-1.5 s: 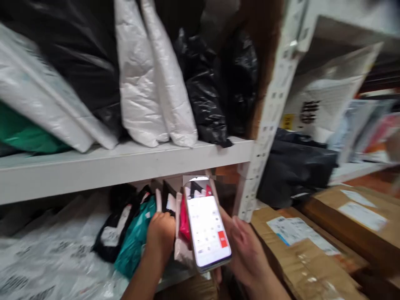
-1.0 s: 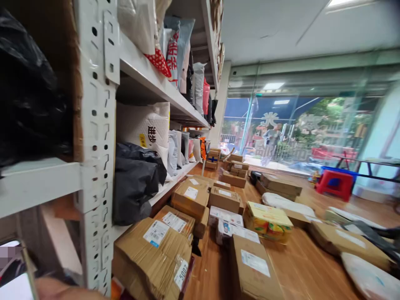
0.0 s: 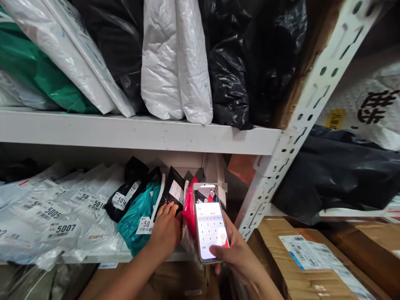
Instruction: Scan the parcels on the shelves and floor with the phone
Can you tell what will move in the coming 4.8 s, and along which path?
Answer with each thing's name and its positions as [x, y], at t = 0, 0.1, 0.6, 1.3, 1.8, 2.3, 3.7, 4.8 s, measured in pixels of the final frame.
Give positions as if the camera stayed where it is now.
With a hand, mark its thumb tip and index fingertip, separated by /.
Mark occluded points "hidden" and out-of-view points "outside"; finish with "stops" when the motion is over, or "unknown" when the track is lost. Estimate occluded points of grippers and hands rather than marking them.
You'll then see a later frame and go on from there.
smartphone: [210, 223] [210, 224] [209, 226] [213, 230] [201, 232] [203, 234] [204, 229] hidden
right hand: [208, 250]/[210, 202] [210, 250]/[210, 202] [218, 244]/[211, 205] [217, 231]/[207, 210] [215, 209]/[194, 207] [216, 223]/[196, 208] [211, 262]/[203, 207] unknown

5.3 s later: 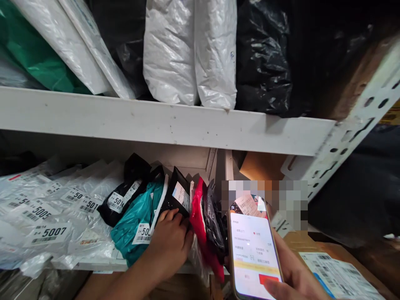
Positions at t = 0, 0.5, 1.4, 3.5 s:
smartphone: [253, 248] [239, 242] [256, 242] [205, 241]
red plastic parcel: [200, 220] [200, 220] [200, 220] [197, 198]
left hand: [190, 227]/[189, 230] [192, 229]/[188, 228] [185, 232]/[187, 222] [189, 204]/[192, 206]
right hand: [265, 276]/[250, 217] [246, 279]/[244, 215] [269, 272]/[255, 214] [206, 258]/[207, 220]

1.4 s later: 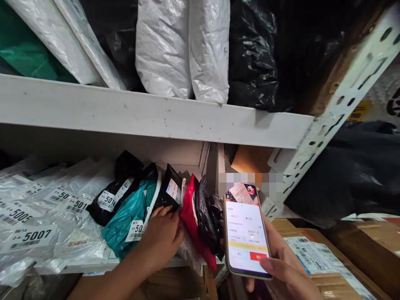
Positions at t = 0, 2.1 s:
smartphone: [246, 230] [198, 234]
red plastic parcel: [191, 215] [190, 194]
left hand: [179, 226]/[180, 217] [183, 200]/[185, 202]
right hand: [257, 255]/[244, 205] [200, 249]/[201, 214]

